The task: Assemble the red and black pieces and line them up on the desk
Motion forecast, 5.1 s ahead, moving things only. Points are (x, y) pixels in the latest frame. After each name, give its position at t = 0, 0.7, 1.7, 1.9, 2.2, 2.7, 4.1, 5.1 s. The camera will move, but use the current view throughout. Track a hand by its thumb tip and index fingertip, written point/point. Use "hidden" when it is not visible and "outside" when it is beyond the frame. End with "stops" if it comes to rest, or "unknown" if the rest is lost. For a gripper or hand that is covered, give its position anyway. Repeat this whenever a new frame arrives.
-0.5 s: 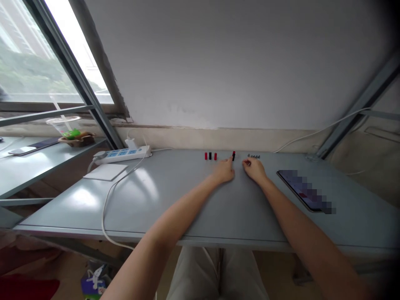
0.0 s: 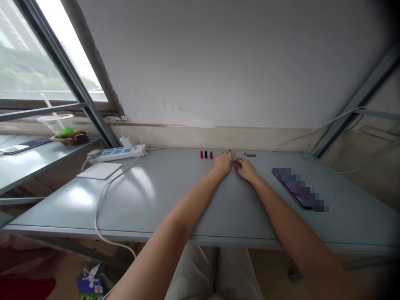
left hand: (228, 158)/(231, 155) (219, 163)/(218, 161) (219, 164)/(219, 163) (219, 163)/(219, 163) (219, 163)/(218, 163) (219, 162)/(219, 162) (222, 165)/(221, 164) (205, 152)/(208, 155)
right hand: (235, 165)/(232, 162) (232, 164)/(231, 160) (237, 158)/(236, 160) (237, 158)/(237, 160) (237, 158)/(237, 161) (236, 159)/(236, 161) (229, 164)/(230, 164) (223, 164)/(224, 163)

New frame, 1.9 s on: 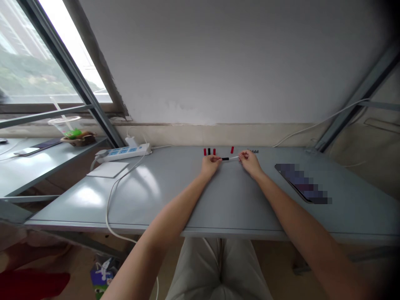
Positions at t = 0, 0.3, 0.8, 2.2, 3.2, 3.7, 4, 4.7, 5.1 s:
small black cylindrical piece: (226, 158) (225, 159) (226, 158) (228, 160) (226, 155) (219, 151) stops
left hand: (221, 160)/(221, 160) (221, 160)/(221, 160) (222, 159)/(222, 158) (225, 161)/(224, 160) (208, 149)/(211, 151) (208, 151)/(211, 153) (212, 154)/(214, 156) (225, 163)/(226, 166) (226, 163)/(227, 166)
right hand: (239, 154)/(239, 156) (239, 154)/(239, 157) (238, 155)/(239, 157) (232, 160)/(232, 160) (226, 161)/(226, 160) (219, 157)/(220, 157) (219, 158)/(221, 157) (232, 154)/(238, 152) (230, 153)/(233, 153)

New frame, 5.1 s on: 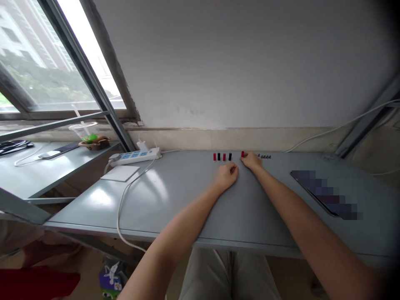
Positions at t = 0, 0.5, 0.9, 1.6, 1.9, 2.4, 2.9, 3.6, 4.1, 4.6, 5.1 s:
small red cylindrical piece: (242, 154) (238, 161) (236, 168) (238, 163) (240, 166) (239, 166) (241, 159) (236, 157) stops
left hand: (237, 169)/(238, 172) (236, 167)/(235, 154) (234, 169)/(238, 165) (234, 164)/(235, 161) (236, 166)/(237, 162) (236, 167)/(238, 164) (227, 162)/(229, 160) (228, 167)/(229, 169) (230, 169)/(229, 171) (233, 172)/(235, 170) (233, 172)/(234, 170)
right hand: (240, 158)/(243, 157) (238, 165)/(238, 164) (238, 169)/(238, 170) (245, 168)/(244, 166) (244, 167)/(242, 165) (240, 169)/(238, 166) (239, 165)/(241, 165) (234, 162)/(235, 162) (240, 168)/(241, 163) (241, 171)/(240, 166) (241, 172)/(239, 166)

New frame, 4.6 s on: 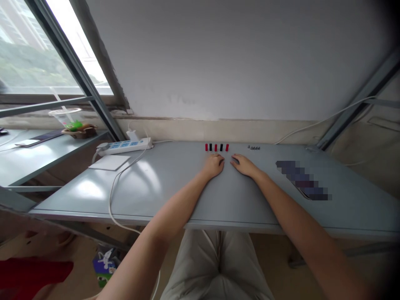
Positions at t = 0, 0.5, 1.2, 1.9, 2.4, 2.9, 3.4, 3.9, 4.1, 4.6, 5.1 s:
small red cylindrical piece: (227, 148) (227, 148) (227, 148) (227, 148) (227, 148) (229, 150) (229, 156) (225, 152) (224, 154) (229, 160) (233, 151)
left hand: (224, 162)/(225, 161) (223, 162)/(225, 160) (223, 162)/(225, 160) (223, 162)/(225, 160) (223, 162)/(225, 161) (223, 161)/(224, 158) (226, 158)/(228, 155) (222, 151)/(222, 152) (223, 153)/(223, 153) (227, 160)/(228, 159) (225, 159)/(226, 155)
right hand: (231, 162)/(231, 156) (231, 162)/(230, 157) (231, 162)/(230, 157) (233, 158)/(232, 155) (225, 154)/(226, 152) (228, 155)/(228, 154) (231, 159)/(232, 160) (233, 160)/(233, 159) (232, 160)/(231, 159) (229, 163)/(228, 164) (232, 155)/(234, 155)

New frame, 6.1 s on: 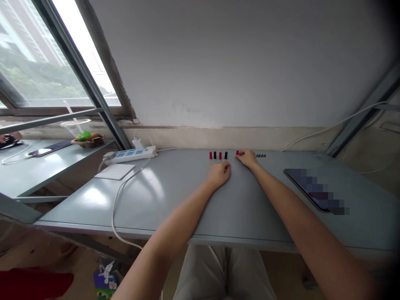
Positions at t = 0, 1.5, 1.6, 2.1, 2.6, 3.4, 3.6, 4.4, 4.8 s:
small black cylindrical piece: (226, 155) hidden hidden hidden (230, 161) stops
left hand: (230, 168)/(232, 168) (229, 167)/(226, 150) (228, 165)/(225, 148) (226, 158)/(228, 158) (225, 162)/(228, 160) (224, 161)/(226, 158) (222, 161)/(225, 158) (221, 161)/(225, 158) (224, 163)/(227, 160)
right hand: (237, 156)/(238, 157) (241, 165)/(240, 167) (240, 166)/(239, 167) (241, 165)/(240, 166) (236, 158)/(235, 165) (237, 161)/(236, 164) (236, 162)/(236, 162) (236, 168)/(235, 166) (237, 164)/(236, 162)

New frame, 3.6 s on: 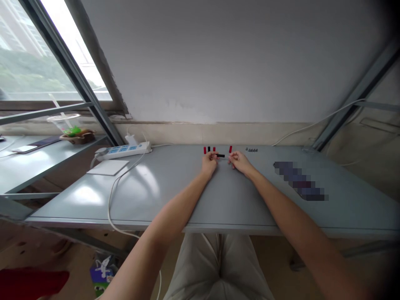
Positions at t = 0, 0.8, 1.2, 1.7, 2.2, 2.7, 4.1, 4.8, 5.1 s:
small black cylindrical piece: (221, 156) (221, 157) (223, 158) (225, 160) (232, 155) stops
left hand: (216, 156)/(219, 153) (215, 156)/(218, 153) (218, 157)/(221, 155) (224, 159)/(226, 158) (222, 160)/(224, 161) (222, 162)/(224, 163) stops

